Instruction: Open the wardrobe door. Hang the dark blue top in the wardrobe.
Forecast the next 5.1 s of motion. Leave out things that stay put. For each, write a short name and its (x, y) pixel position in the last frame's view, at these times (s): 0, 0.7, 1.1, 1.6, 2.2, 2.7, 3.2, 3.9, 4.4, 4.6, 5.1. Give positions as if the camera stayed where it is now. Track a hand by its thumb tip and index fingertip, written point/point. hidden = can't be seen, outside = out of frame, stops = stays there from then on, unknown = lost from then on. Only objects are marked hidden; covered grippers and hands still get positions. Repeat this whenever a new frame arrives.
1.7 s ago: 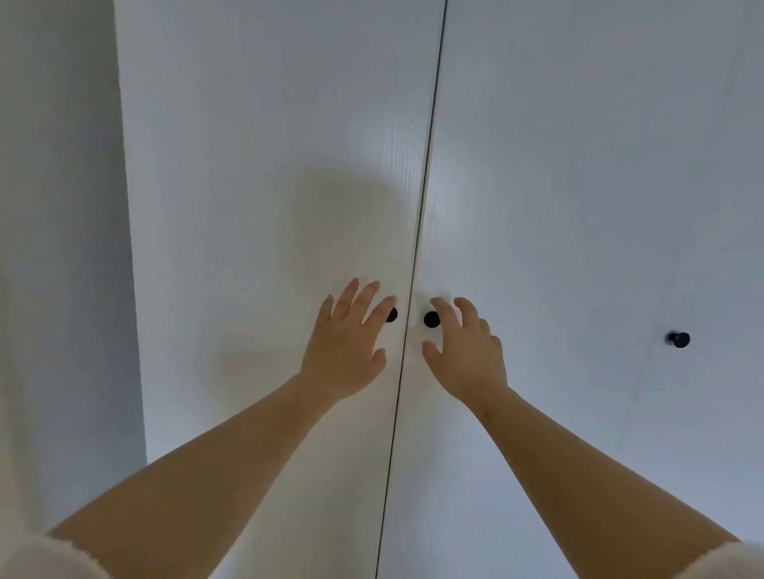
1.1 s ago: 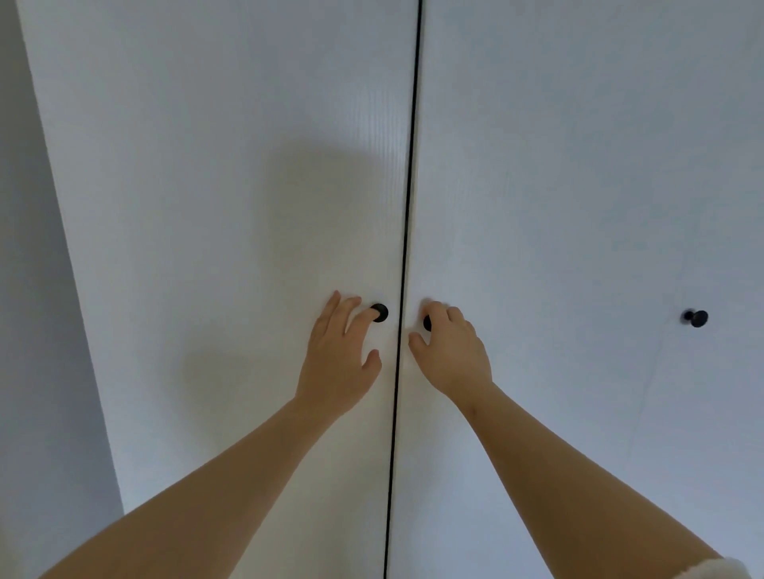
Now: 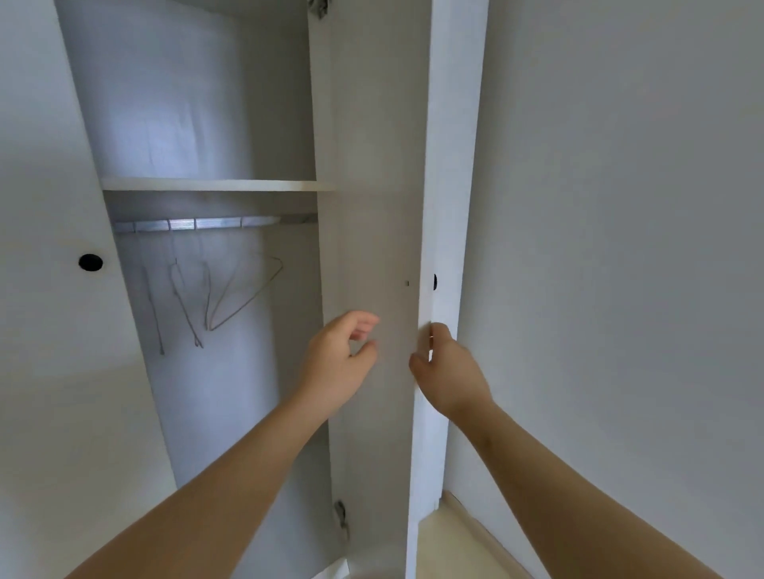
white wardrobe door with black knob: (382, 281) (418, 245) (418, 245) (418, 245) (418, 245) (418, 245) (418, 245) (418, 245) (418, 245) hidden hidden
white wardrobe door with black knob: (60, 322) (60, 322) outside outside outside outside hidden hidden hidden hidden hidden
left hand: (371, 338)/(380, 320) (249, 306)/(250, 286) (86, 268)/(77, 243) (107, 279)/(96, 256) outside unknown
right hand: (419, 353)/(420, 348) (302, 310)/(302, 292) (174, 290)/(171, 277) (171, 299)/(172, 289) (6, 415)/outside outside outside outside unknown

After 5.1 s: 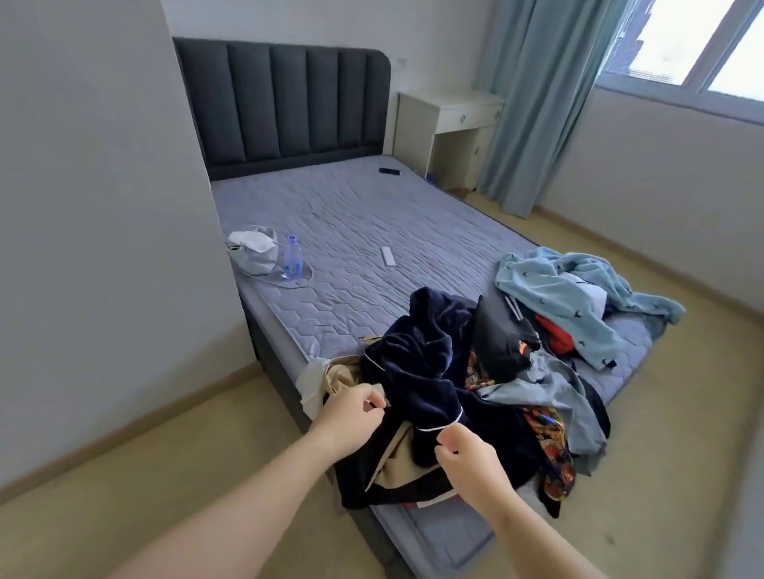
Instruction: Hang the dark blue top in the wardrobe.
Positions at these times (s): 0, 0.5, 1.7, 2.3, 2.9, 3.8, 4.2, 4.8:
dark blue velvet top: (430, 358) (430, 358) (427, 365) (432, 358) (454, 329) (461, 327) (455, 318) (455, 308)
left hand: (379, 406)/(385, 407) (439, 359)/(444, 360) (459, 402)/(437, 387) (433, 371)/(438, 365) (498, 254)/(497, 247) (500, 243)/(522, 228) (487, 203)/(475, 225) (490, 205)/(516, 194)
right hand: (443, 443)/(435, 436) (483, 391)/(478, 389) (502, 392)/(498, 397) (485, 376)/(475, 373) (484, 293)/(471, 281) (511, 273)/(499, 243) (511, 224)/(501, 218) (497, 255)/(478, 241)

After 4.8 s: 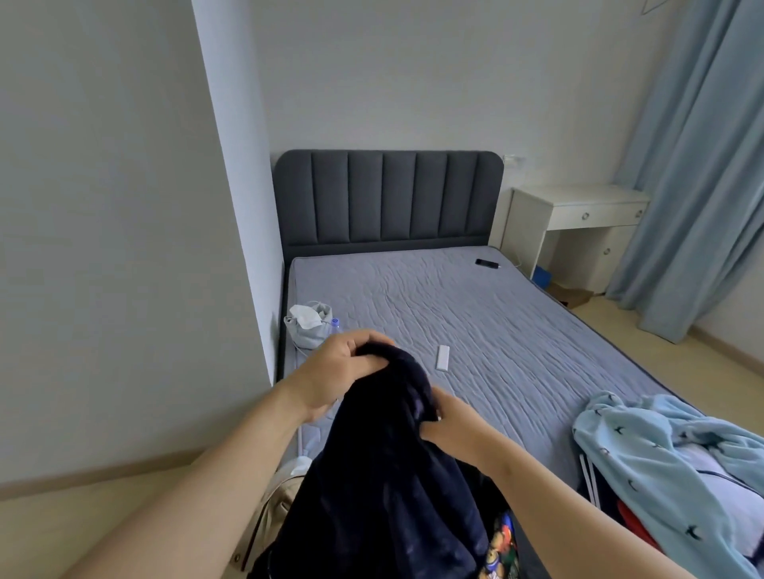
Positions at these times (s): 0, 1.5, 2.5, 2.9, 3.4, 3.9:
dark blue velvet top: (382, 472) (368, 467) (373, 478) (351, 412) (322, 465) outside
left hand: (386, 358)/(403, 355) (373, 340)/(389, 328) (271, 376)/(283, 374) (262, 248)/(269, 229) (171, 372)/(175, 340) outside
right hand: (416, 423)/(394, 396) (392, 381)/(389, 388) (466, 367)/(461, 357) (449, 274)/(445, 276) (414, 341)/(401, 332) (111, 394)/(69, 392)

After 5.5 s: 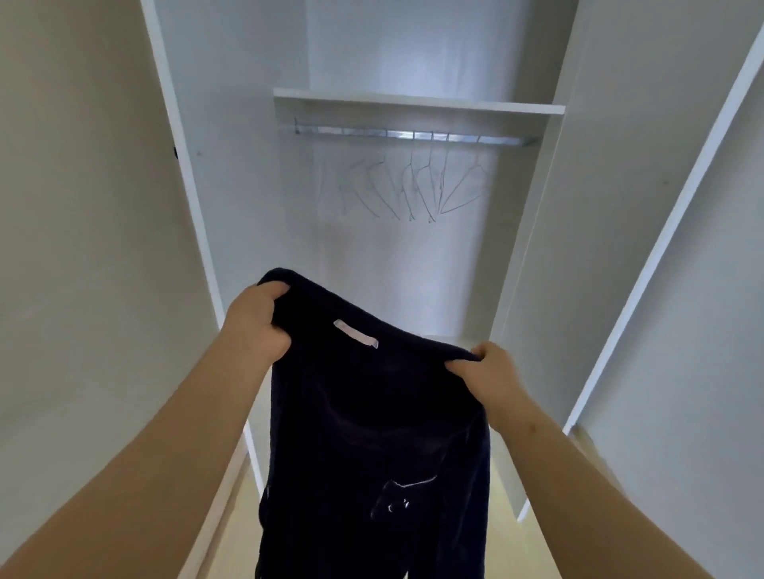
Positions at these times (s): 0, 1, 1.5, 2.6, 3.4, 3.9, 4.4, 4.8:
dark blue velvet top: (376, 448) (316, 259) (321, 230) (329, 263) (397, 308) (412, 319) (373, 298) (375, 280)
white clothes hanger: hidden (322, 165) (323, 169) (331, 202) (391, 237) (441, 245) (445, 238) (433, 243)
left hand: (293, 292)/(294, 288) (302, 215)/(304, 213) (297, 194)/(300, 194) (322, 224)/(325, 214) (393, 258)/(402, 245) (396, 245)/(402, 239) (358, 215)/(364, 213) (394, 214)/(409, 207)
right hand: (448, 365)/(459, 363) (344, 213)/(340, 211) (315, 184)/(317, 185) (340, 225)/(337, 226) (414, 281)/(409, 273) (443, 245)/(441, 251) (457, 244)/(460, 251) (429, 243)/(433, 252)

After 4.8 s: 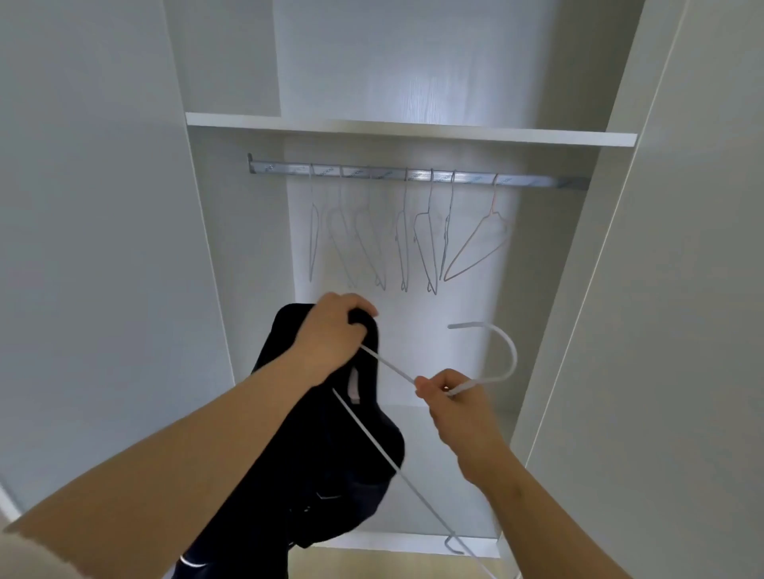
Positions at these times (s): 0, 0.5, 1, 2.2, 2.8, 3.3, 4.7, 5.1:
dark blue velvet top: (310, 460) (357, 456) (381, 446) (296, 462) (326, 466) (366, 475) (352, 481) (297, 411)
white clothes hanger: (418, 412) (438, 372) (466, 301) (298, 321) (362, 319) (395, 328) (364, 367) (287, 317)
left hand: (354, 323)/(380, 309) (399, 329)/(406, 314) (400, 287)/(399, 268) (238, 325)/(228, 328) (294, 316)/(300, 311) (330, 318)/(336, 309) (294, 328)/(293, 311) (231, 290)/(231, 291)
right hand: (416, 378)/(424, 399) (451, 319)/(450, 328) (411, 372)/(410, 373) (459, 383)/(460, 381) (453, 346)/(450, 328) (450, 323)/(450, 315) (383, 368)/(380, 377) (299, 330)/(282, 328)

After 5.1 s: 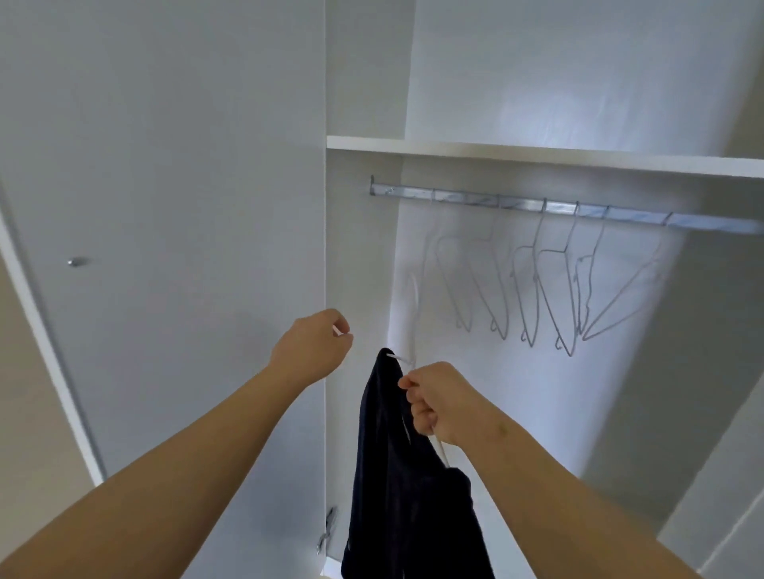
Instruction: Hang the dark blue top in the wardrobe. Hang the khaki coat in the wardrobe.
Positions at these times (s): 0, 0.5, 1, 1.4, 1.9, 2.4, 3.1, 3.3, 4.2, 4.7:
dark blue velvet top: (406, 495) (359, 339) (375, 296) (381, 297) (378, 299) (370, 329) hidden hidden hidden hidden
white clothes hanger: (414, 382) (372, 254) (388, 219) (385, 229) (380, 228) (371, 229) hidden hidden hidden hidden
left hand: (348, 329)/(347, 329) (353, 246)/(352, 246) (359, 229)/(364, 215) (363, 229)/(367, 220) (358, 235)/(366, 228) (392, 259)/(397, 253) unknown
right hand: (419, 391)/(402, 388) (374, 259)/(361, 261) (387, 220)/(381, 218) (385, 232)/(377, 231) (386, 231)/(380, 235) (404, 262)/(399, 263) unknown

